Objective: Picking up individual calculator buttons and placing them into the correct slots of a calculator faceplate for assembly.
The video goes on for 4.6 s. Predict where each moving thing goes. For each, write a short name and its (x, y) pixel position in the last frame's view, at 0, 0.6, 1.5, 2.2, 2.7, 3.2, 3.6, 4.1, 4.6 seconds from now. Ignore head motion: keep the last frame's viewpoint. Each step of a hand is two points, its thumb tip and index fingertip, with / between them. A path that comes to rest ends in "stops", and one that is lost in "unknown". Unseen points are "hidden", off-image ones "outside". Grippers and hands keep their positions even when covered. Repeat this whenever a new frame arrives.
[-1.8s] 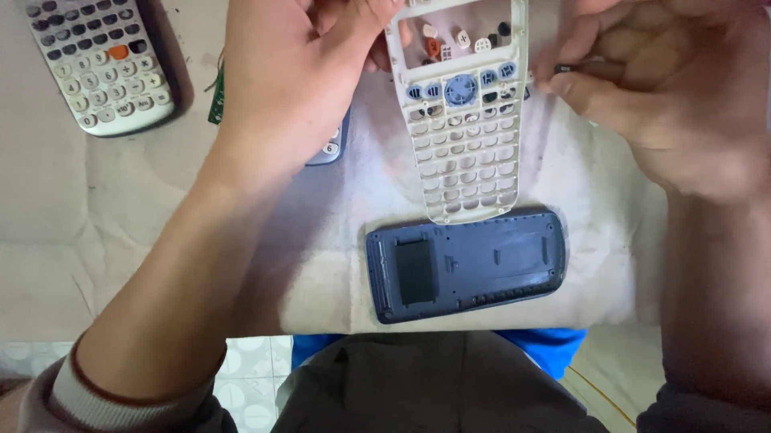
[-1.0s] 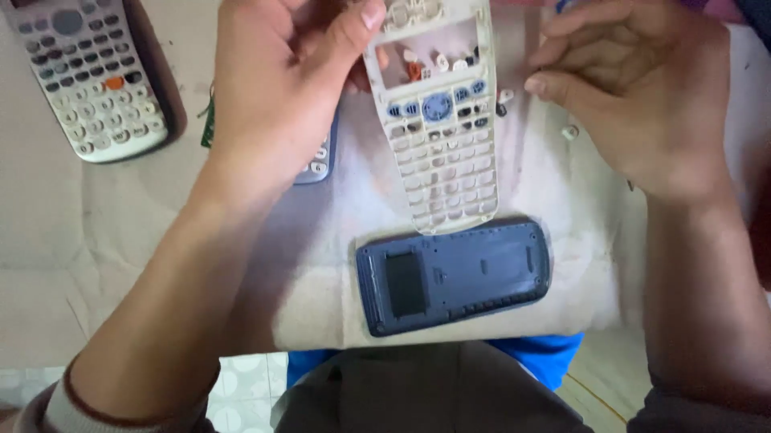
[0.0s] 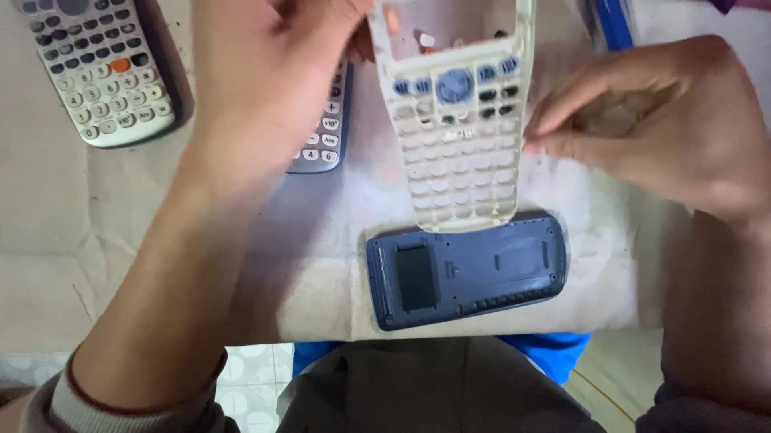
white calculator faceplate: (457, 103) (453, 93) (517, 149) (582, 101) (612, 80) (583, 84) (568, 91) (557, 94) (543, 94)
dark blue calculator back cover: (465, 269) (465, 269) (465, 269) (470, 251) (478, 270) stops
left hand: outside/(385, 5) outside/(375, 5) (473, 38)/(488, 18) (475, 220)/(481, 205) (464, 154)/(474, 139) (452, 100)/(457, 98) (466, 71)/(491, 34) (460, 77)/(487, 26) (458, 57)/(465, 36)
right hand: (534, 147)/(538, 127) (511, 248)/(495, 224) (583, 67)/(588, 16) unknown

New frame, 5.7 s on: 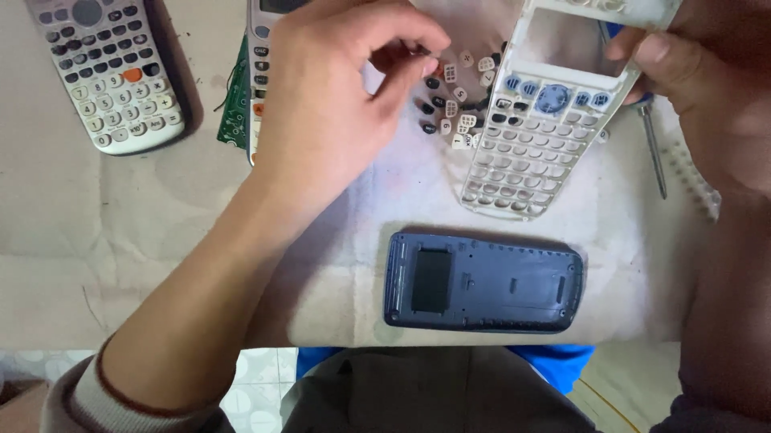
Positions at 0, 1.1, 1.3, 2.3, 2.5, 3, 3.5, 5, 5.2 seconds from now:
left hand: (442, 58)/(443, 46) (423, 94)/(470, 55) (433, 95)/(474, 55) (420, 77)/(452, 45) (402, 77)/(449, 40) (416, 73)/(458, 30) (372, 84)/(439, 37) (376, 69)/(441, 14) (381, 70)/(440, 30)

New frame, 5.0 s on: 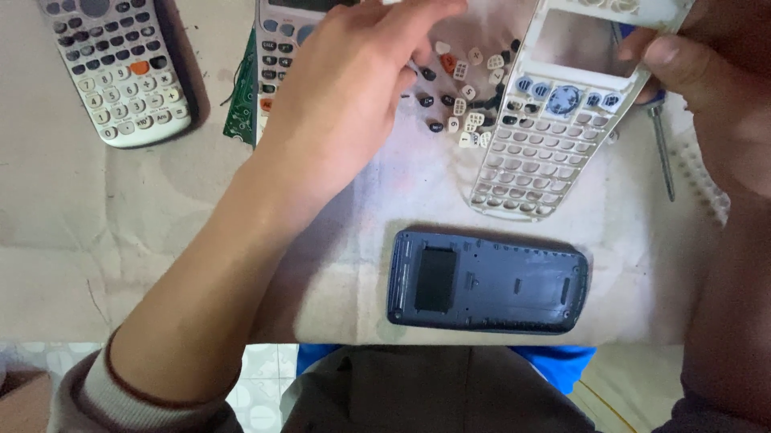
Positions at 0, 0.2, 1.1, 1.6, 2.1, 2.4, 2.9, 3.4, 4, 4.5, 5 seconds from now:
white calculator faceplate: (558, 111) (555, 114) (555, 112) (543, 113) (460, 118) (454, 103) (452, 109) (456, 112) (457, 112) (447, 98) hidden
small black button: hidden hidden hidden hidden hidden hidden hidden (534, 89) (558, 90) (569, 71) hidden
left hand: (383, 67)/(451, 12) (389, 67)/(450, 28) (387, 74)/(455, 28) (462, 44)/(455, 46) (450, 23)/(438, 3) outside (423, 6)/(413, 22) (425, 5)/(413, 20) (437, 7)/(412, 40) outside/(331, 36) unknown
right hand: (655, 49)/(634, 39) (652, 47)/(631, 40) (654, 46)/(631, 44) (631, 46)/(616, 42) (595, 47)/(578, 42) (559, 89)/(580, 45) (526, 105)/(522, 80) (535, 90)/(549, 55) (575, 99)/(581, 47) (561, 80)/(593, 33) (552, 87)/(580, 43)

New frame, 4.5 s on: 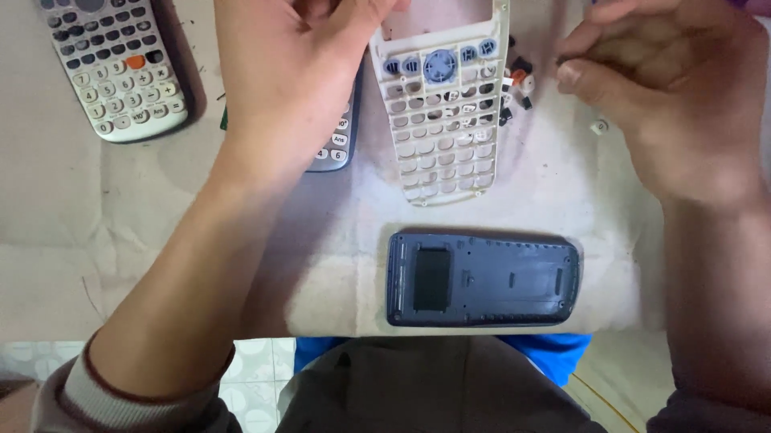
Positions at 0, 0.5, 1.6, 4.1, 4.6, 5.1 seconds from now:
right hand: (555, 70)/(585, 22) (545, 76)/(573, 32) (558, 87)/(567, 28) (547, 55)/(548, 48) (508, 82)/(502, 51) (548, 42)/(552, 27)

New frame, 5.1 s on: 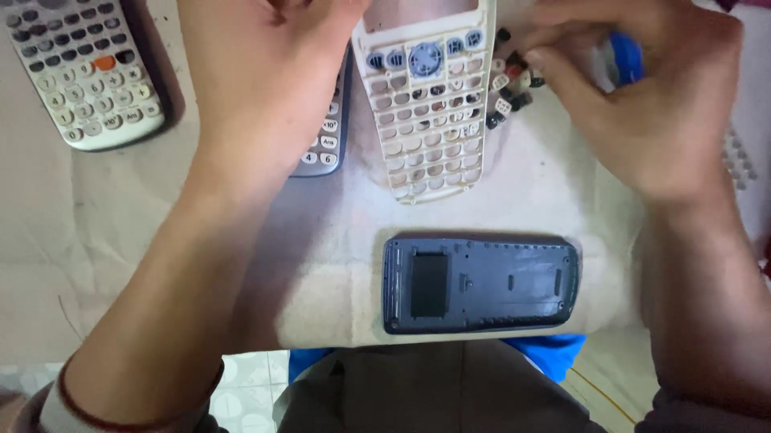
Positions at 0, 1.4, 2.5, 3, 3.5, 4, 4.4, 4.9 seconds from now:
small black button: hidden (514, 38) (556, 17) (539, 35) hidden hidden hidden hidden
left hand: outside/(275, 21) outside outside unknown
right hand: (528, 40)/(532, 25) (530, 30)/(519, 5) (550, 28)/(557, 14) (537, 40)/(559, 17) (517, 50)/(524, 5) (545, 55)/outside (543, 53)/(534, 4) (525, 57)/(525, 21)

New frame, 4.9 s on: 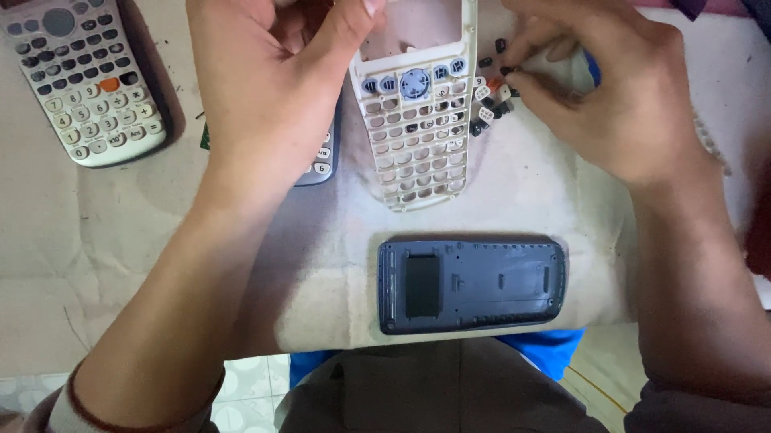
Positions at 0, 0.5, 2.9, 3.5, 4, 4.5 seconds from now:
white calculator faceplate: (416, 99) (416, 98) (390, 78) (417, 108) (473, 146) (579, 91)
small black button: (506, 71) (526, 51) hidden hidden hidden hidden
small white button: hidden hidden (496, 88) (508, 182) hidden hidden
left hand: outside outside outside/(224, 38) outside (449, 59)/(454, 10) (428, 66)/(434, 43)
right hand: (514, 65)/(512, 31) (525, 54)/(542, 36) (495, 89)/(507, 65) (515, 112)/(511, 57) (530, 71)/(533, 8) outside/(622, 10)

